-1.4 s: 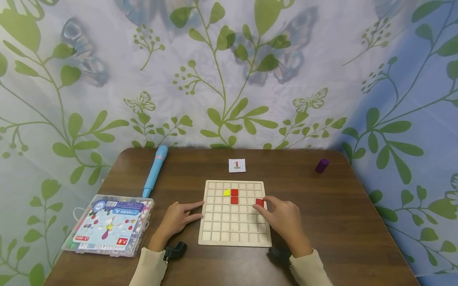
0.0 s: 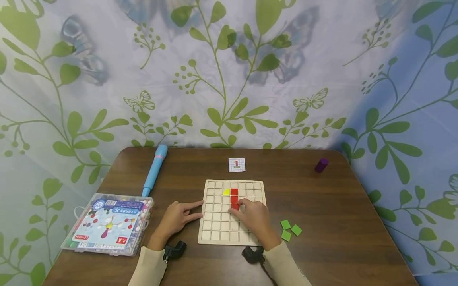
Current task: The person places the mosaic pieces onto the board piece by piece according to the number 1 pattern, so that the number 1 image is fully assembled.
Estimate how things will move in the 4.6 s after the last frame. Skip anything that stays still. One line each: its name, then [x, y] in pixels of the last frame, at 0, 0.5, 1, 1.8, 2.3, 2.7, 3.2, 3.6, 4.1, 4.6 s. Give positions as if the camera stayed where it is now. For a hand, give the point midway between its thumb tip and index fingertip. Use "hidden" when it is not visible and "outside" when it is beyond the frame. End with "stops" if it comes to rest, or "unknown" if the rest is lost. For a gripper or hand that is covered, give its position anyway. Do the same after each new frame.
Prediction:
right hand: [237, 208] [236, 208] [236, 211] [236, 210] [238, 208] [249, 210] [279, 219] [297, 226] [302, 232] [302, 231]

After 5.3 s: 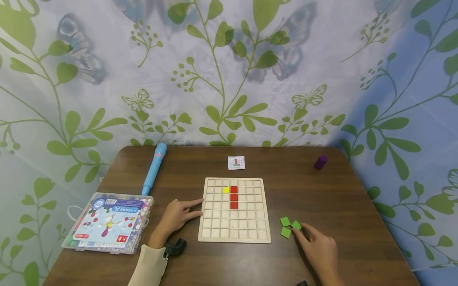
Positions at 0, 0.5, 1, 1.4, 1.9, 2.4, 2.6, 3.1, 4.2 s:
green square tile: [296, 226] [291, 219] [268, 205] [252, 198] [234, 199] [225, 209] [226, 210] stops
right hand: [301, 229] [297, 222] [272, 209] [256, 202] [236, 203] [228, 211] [229, 212] stops

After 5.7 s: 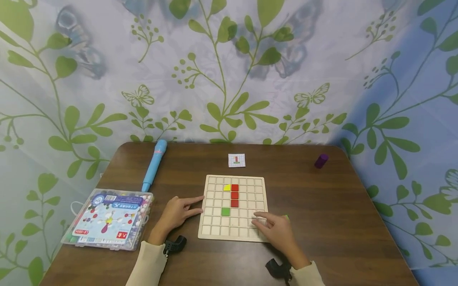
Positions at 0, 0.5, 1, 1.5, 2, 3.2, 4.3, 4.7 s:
green square tile: hidden [286, 229] [286, 230] [285, 230] [285, 229] [251, 204] [235, 212] [235, 212]
right hand: [256, 219] [291, 231] [291, 233] [290, 233] [290, 232] [255, 207] [239, 215] [239, 214]

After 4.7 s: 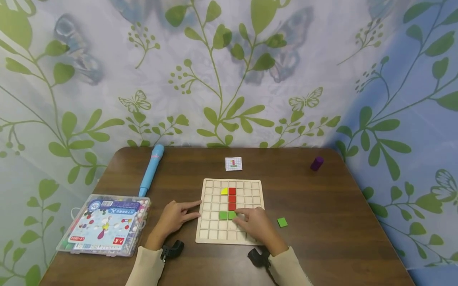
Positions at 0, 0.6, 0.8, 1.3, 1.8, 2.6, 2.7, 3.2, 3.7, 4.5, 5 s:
right hand: [236, 217] [236, 216] [236, 217] [237, 217] [240, 214] [284, 228] [288, 228] [286, 225] stops

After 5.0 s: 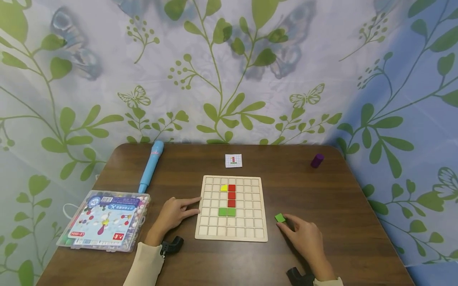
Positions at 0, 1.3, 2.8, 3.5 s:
green square tile: [280, 218] [261, 213] [240, 212] [240, 212]
right hand: [284, 221] [265, 215] [244, 213] [244, 213]

